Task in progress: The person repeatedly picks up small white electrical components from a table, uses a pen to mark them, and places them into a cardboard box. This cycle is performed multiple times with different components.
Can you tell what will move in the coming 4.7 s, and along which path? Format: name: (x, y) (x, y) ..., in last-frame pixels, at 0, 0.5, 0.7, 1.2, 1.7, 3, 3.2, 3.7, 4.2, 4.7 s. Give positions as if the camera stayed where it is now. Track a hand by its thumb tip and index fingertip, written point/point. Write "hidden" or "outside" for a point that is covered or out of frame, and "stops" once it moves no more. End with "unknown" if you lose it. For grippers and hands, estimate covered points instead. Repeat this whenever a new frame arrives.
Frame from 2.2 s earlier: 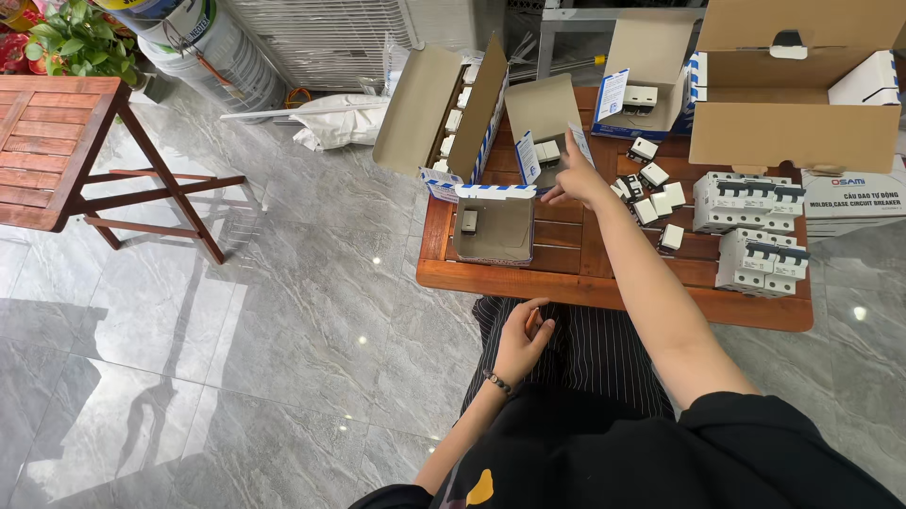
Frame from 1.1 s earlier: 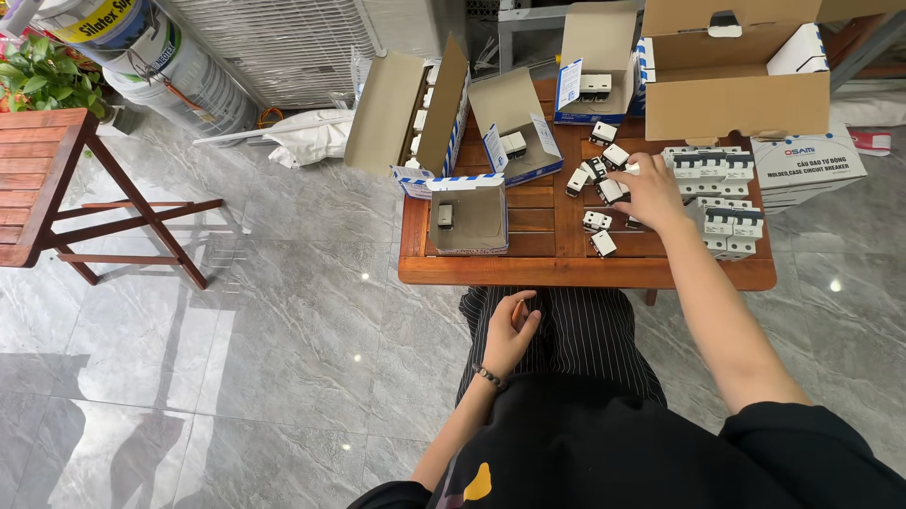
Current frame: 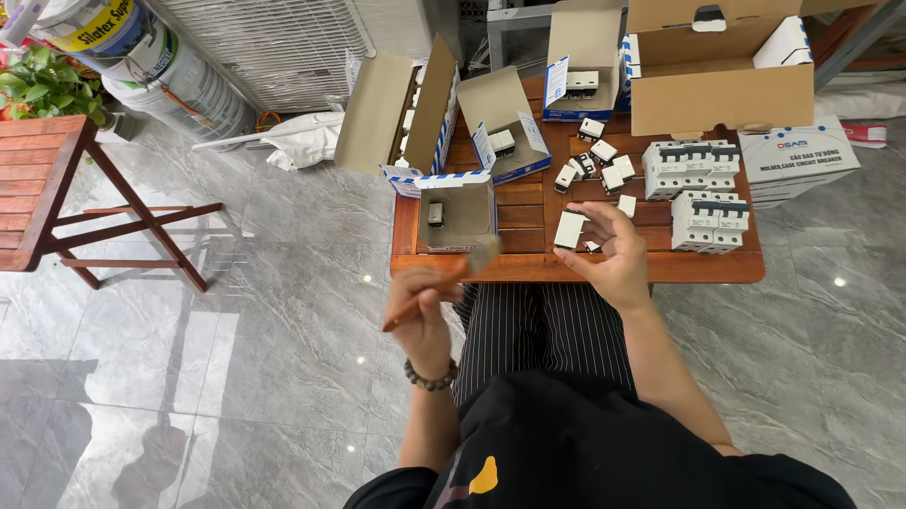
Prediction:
small brush with orange wooden handle: (440, 287) (538, 299) (516, 283) (512, 281) (503, 275) (513, 271) (515, 276) (477, 270) (516, 285) (499, 279)
small white and black switch module: (571, 229) (559, 236) (553, 237) (556, 234) (559, 235) (563, 245) stops
left hand: (426, 293)/(444, 281) (551, 288)/(549, 293) (518, 270)/(520, 278) (512, 268)/(515, 280) (505, 269)/(509, 278) (522, 259)/(512, 269) (530, 268)/(520, 277) (474, 261)/(474, 272) (533, 286)/(524, 289) (500, 275)/(499, 279)
right hand: (554, 251)/(581, 209) (543, 253)/(568, 221) (543, 255)/(567, 222) (543, 253)/(568, 221) (546, 251)/(571, 218) (574, 260)/(556, 223) (572, 258)/(552, 224) (575, 246)/(561, 214) (577, 239)/(556, 223) (578, 238)/(552, 219)

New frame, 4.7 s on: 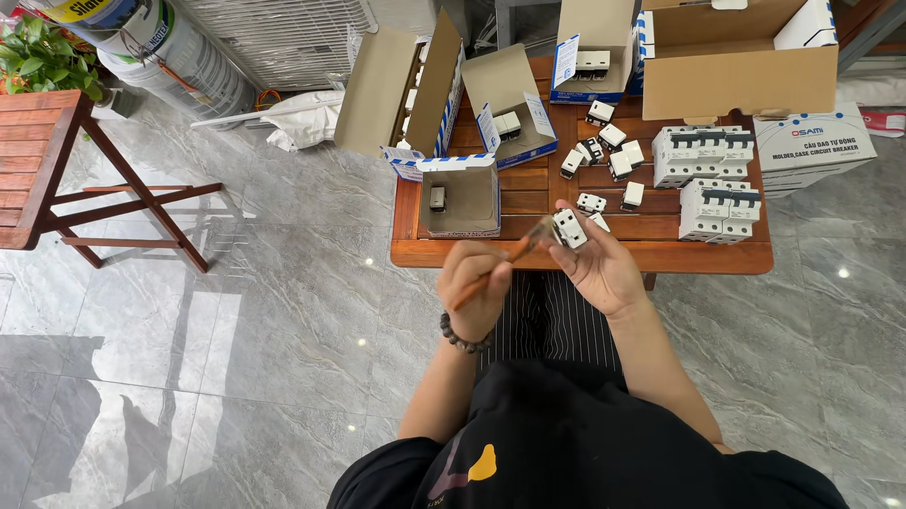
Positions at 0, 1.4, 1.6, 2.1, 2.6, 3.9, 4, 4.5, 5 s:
small brush with orange wooden handle: (503, 264) (516, 273) (493, 249) (502, 259) (503, 255) (504, 263) (506, 275) (529, 294) (529, 280)
left hand: (504, 261)/(502, 265) (534, 262)/(529, 267) (491, 239)/(493, 252) (503, 241)/(506, 258) (496, 245)/(505, 264) (490, 242)/(502, 262) (494, 250)/(505, 271) (527, 271)/(523, 291) (542, 264)/(530, 272)
right hand: (584, 224)/(557, 204) (593, 221)/(546, 212) (593, 219)/(540, 221) (582, 224)/(552, 229) (586, 223)/(556, 221) (580, 233)/(557, 229) (578, 233)/(554, 230) (582, 233)/(554, 229) (579, 226)/(578, 215)

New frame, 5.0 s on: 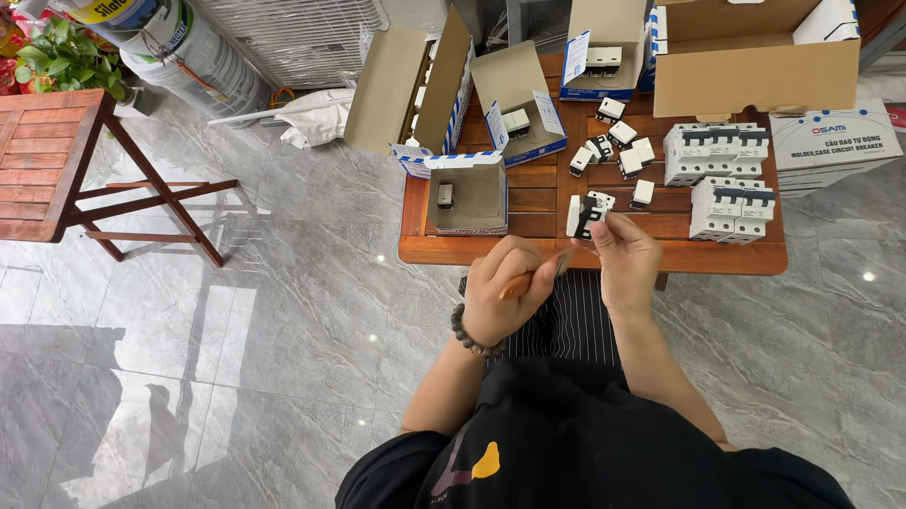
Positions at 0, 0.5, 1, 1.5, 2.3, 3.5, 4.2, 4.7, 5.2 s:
small brush with orange wooden handle: (535, 277) (533, 265) (523, 271) (540, 282) (531, 283) (537, 281) (494, 248) (544, 255) (541, 254)
small white and black switch module: (583, 216) (580, 219) (586, 214) (584, 211) (591, 219) (587, 221) (591, 225) (576, 253) (577, 253)
left hand: (548, 262)/(536, 269) (539, 247)/(529, 266) (522, 249)/(517, 269) (544, 273)/(541, 281) (520, 264)/(526, 290) (531, 261)/(529, 280) (494, 233)/(509, 248) (577, 276)/(568, 220) (576, 273)/(570, 222)
right hand: (588, 224)/(588, 213) (581, 224)/(585, 214) (595, 220)/(588, 201) (598, 219)/(582, 221) (601, 224)/(582, 226) (595, 224)/(573, 229) (593, 238)/(595, 201) (584, 246)/(574, 206) (581, 233)/(578, 227)

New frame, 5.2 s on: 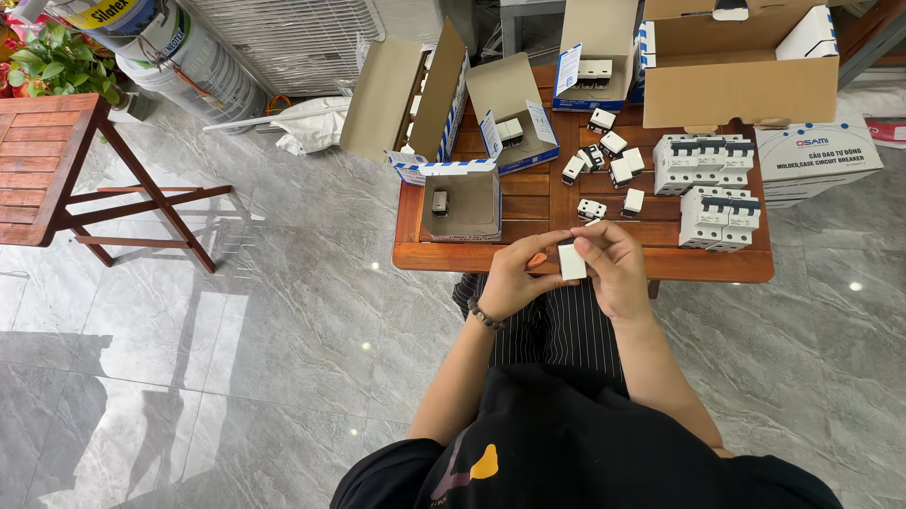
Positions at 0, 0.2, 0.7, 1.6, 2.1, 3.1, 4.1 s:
small brush with orange wooden handle: (537, 260) (530, 254) (532, 262) (472, 250) (467, 232) (547, 300) (541, 304)
small white and black switch module: (572, 260) (563, 254) (564, 264) (485, 232) (518, 145) (529, 109) (515, 117)
left hand: (571, 279)/(566, 229) (570, 275)/(560, 225) (567, 284)/(559, 234) (498, 260)/(487, 217) (494, 229)/(479, 194) (560, 303)/(569, 294) (554, 307)/(560, 299)
right hand: (576, 241)/(573, 234) (554, 271)/(562, 231) (567, 247)/(564, 242) (493, 233)/(495, 217) (518, 166)/(528, 139) (524, 125)/(537, 111) (535, 132)/(525, 104)

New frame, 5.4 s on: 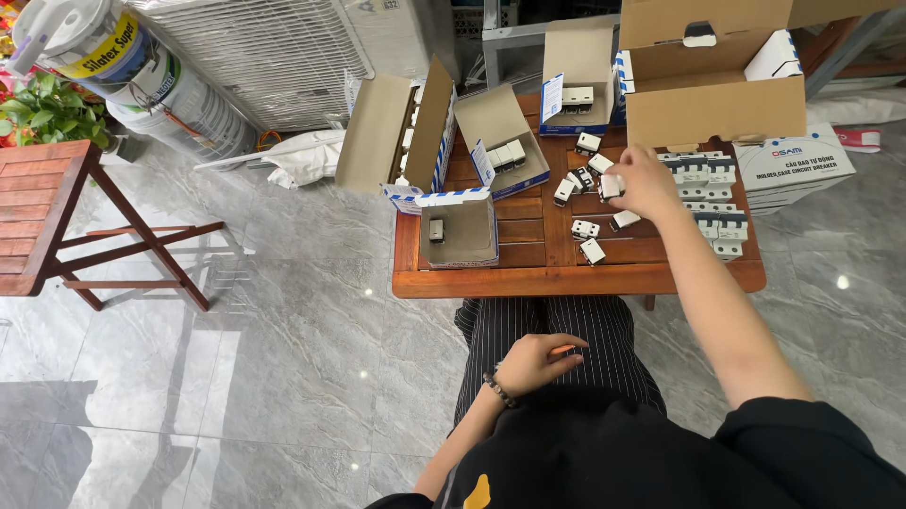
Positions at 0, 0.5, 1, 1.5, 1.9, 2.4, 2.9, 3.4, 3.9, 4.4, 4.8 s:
small brush with orange wooden handle: (561, 349) (529, 330) (492, 308) (538, 307) (549, 304) (548, 313) (527, 303) (489, 306) (519, 317) (531, 319) (534, 327)
small white and black switch module: (612, 185) (643, 215) (615, 227) (586, 242) (570, 249) (569, 247) (572, 247) (575, 253) (569, 264) stops
left hand: (575, 355)/(583, 341) (549, 316)/(561, 322) (486, 284)/(501, 297) (543, 326)/(551, 323) (554, 309)/(558, 312) (554, 314)/(563, 324) (537, 299)/(542, 310) (471, 289)/(472, 304) (524, 287)/(511, 322) (532, 291)/(523, 332) (555, 296)/(532, 328)
right hand: (605, 205)/(604, 179) (631, 236)/(641, 201) (609, 249)/(616, 200) (571, 261)/(590, 219) (559, 270)/(577, 229) (557, 267)/(575, 225) (561, 268)/(580, 224) (588, 266)/(571, 225) (582, 274)/(564, 232) (586, 272)/(561, 237) (588, 266)/(560, 233)

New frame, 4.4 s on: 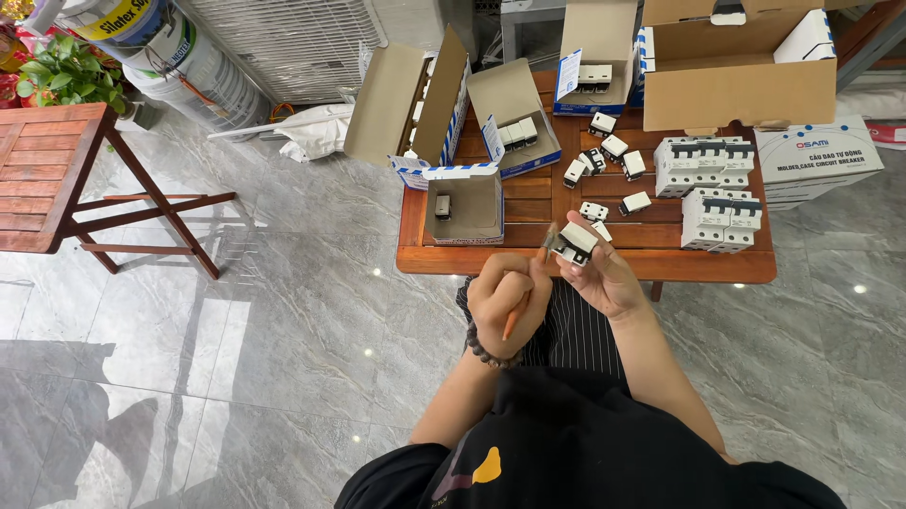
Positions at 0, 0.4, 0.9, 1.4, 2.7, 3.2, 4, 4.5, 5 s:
small brush with orange wooden handle: (528, 286) (531, 295) (479, 259) (536, 292) (528, 282) (471, 253) (514, 279) (516, 271) (525, 274)
small white and black switch module: (575, 245) (575, 241) (577, 233) (582, 233) (584, 238) (586, 237) (595, 232) stops
left hand: (531, 258)/(520, 298) (554, 265)/(529, 296) (486, 234)/(481, 265) (551, 276)/(535, 296) (531, 264)/(520, 291) (468, 241)/(473, 260) (505, 262)/(503, 288) (512, 256)/(511, 281) (525, 255)/(518, 282)
right hand: (590, 249)/(568, 214) (592, 243)/(567, 210) (597, 235)/(570, 212) (604, 228)/(573, 220) (602, 245)/(573, 218) (602, 245)/(578, 216) (605, 230)/(591, 208) stops

